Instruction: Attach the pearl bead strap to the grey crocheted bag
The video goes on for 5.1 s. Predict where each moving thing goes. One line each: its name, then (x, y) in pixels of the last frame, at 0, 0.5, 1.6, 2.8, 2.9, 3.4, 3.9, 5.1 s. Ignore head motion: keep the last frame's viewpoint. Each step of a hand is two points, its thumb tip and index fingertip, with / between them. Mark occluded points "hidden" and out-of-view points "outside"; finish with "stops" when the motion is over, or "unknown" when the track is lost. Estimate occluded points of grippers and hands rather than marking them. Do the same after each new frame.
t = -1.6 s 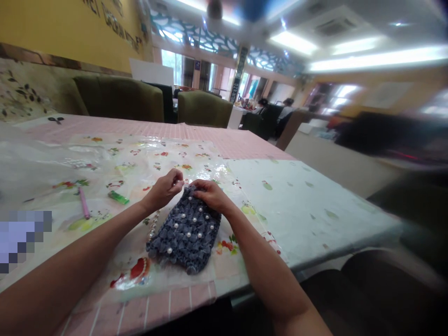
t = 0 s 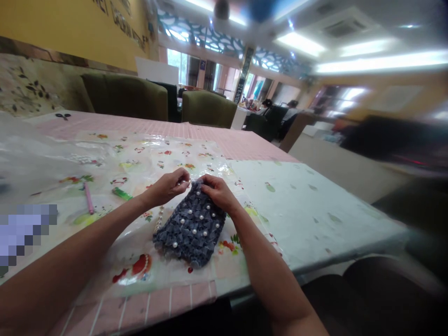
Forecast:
grey crocheted bag with pearls: (190, 227) (190, 228) (177, 175) (186, 210) (188, 214) (185, 211) (155, 219) (158, 244)
pearl bead strap: (161, 213) (163, 201) (190, 125) (181, 163) (181, 176) (181, 185) (151, 171) (194, 222)
left hand: (187, 184)/(186, 183) (184, 186)/(188, 177) (187, 123)/(186, 131) (175, 164)/(175, 156) (173, 170)/(173, 162) (161, 182)/(165, 187) (147, 178)/(150, 160) (158, 196)/(160, 193)
right hand: (199, 187)/(196, 186) (199, 188)/(195, 188) (212, 172)/(209, 173) (202, 184)/(204, 187) (200, 186)/(203, 189) (199, 184)/(201, 185) (195, 177)/(192, 171) (164, 192)/(166, 194)

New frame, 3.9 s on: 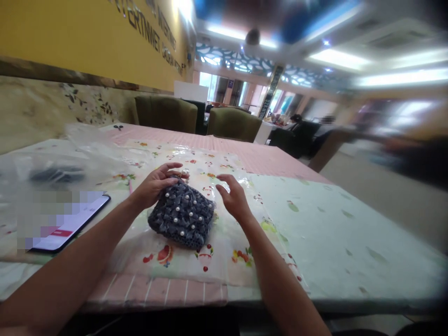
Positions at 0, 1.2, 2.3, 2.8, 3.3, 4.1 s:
grey crocheted bag with pearls: (182, 215) (181, 237) (179, 239) (179, 239) (178, 238) (176, 236)
pearl bead strap: (183, 175) (213, 224) (211, 225) (211, 224) (210, 226) (211, 229)
left hand: (181, 180)/(183, 165) (186, 196)/(187, 194) (187, 195)/(188, 196) (187, 194)/(188, 194) (184, 196)/(187, 192) (182, 193)/(183, 187)
right hand: (218, 184)/(215, 178) (190, 194)/(191, 196) (192, 192)/(191, 193) (193, 193)/(190, 194) stops

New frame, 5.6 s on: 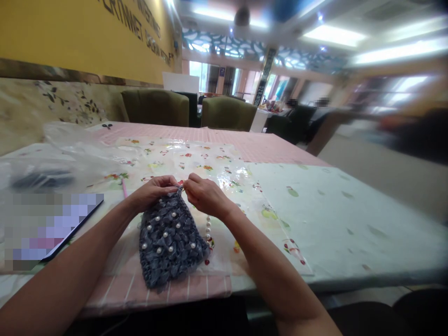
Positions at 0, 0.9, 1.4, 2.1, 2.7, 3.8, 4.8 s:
grey crocheted bag with pearls: (171, 239) (175, 240) (176, 240) (178, 240) stops
left hand: (179, 190)/(176, 189) (182, 190)/(179, 188) (183, 195)/(181, 191) (180, 194)/(181, 187) (181, 191)/(181, 187) (180, 191)/(181, 185) (186, 200)/(187, 185)

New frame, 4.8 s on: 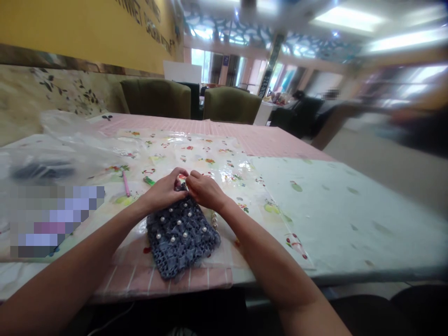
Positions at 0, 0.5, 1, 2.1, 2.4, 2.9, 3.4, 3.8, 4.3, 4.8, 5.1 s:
grey crocheted bag with pearls: (181, 235) (180, 232) (172, 232) (170, 226) (171, 223) (174, 227) (172, 228) stops
pearl bead strap: (214, 217) (216, 212) (213, 211) (207, 214) (205, 217) stops
left hand: (187, 193)/(188, 178) (177, 192)/(189, 187) (182, 185)/(175, 191) (177, 178)/(178, 171) (181, 175)/(178, 166) (183, 178)/(184, 175) (182, 181)/(184, 178) (181, 182)/(184, 179) (181, 181)/(185, 178) (180, 183)/(184, 181) (181, 183)/(185, 182)
right hand: (189, 187)/(187, 186) (198, 182)/(196, 184) (197, 178)/(195, 181) (193, 180)/(190, 183) (188, 181)/(187, 184) stops

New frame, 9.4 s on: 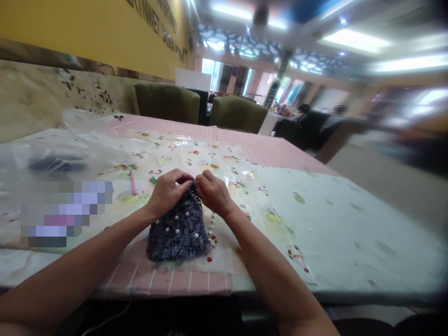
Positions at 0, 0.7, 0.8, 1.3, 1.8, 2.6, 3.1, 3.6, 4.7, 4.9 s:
grey crocheted bag with pearls: (178, 228) (178, 231) (178, 231) (178, 231) (178, 229) (177, 229) (177, 228) (174, 227) (209, 184) (205, 192)
pearl bead strap: (213, 221) (210, 224) (210, 224) (211, 222) (212, 221) (210, 220) (210, 217) (221, 203) (212, 134) (205, 137)
left hand: (192, 181)/(194, 180) (191, 184)/(192, 182) (191, 184)/(192, 182) (192, 184)/(191, 174) (190, 183)/(190, 184) (192, 182)/(193, 181) (192, 178)/(192, 177) (188, 179)/(188, 181) (182, 177)/(186, 161) (185, 182)/(191, 176)
right hand: (198, 182)/(197, 185) (196, 184)/(194, 185) (195, 184)/(194, 185) (197, 182)/(196, 184) (199, 181)/(196, 181) (197, 182)/(195, 183) (201, 179)/(196, 179) (203, 185)/(200, 168) (214, 141)/(212, 141) (206, 143)/(204, 142)

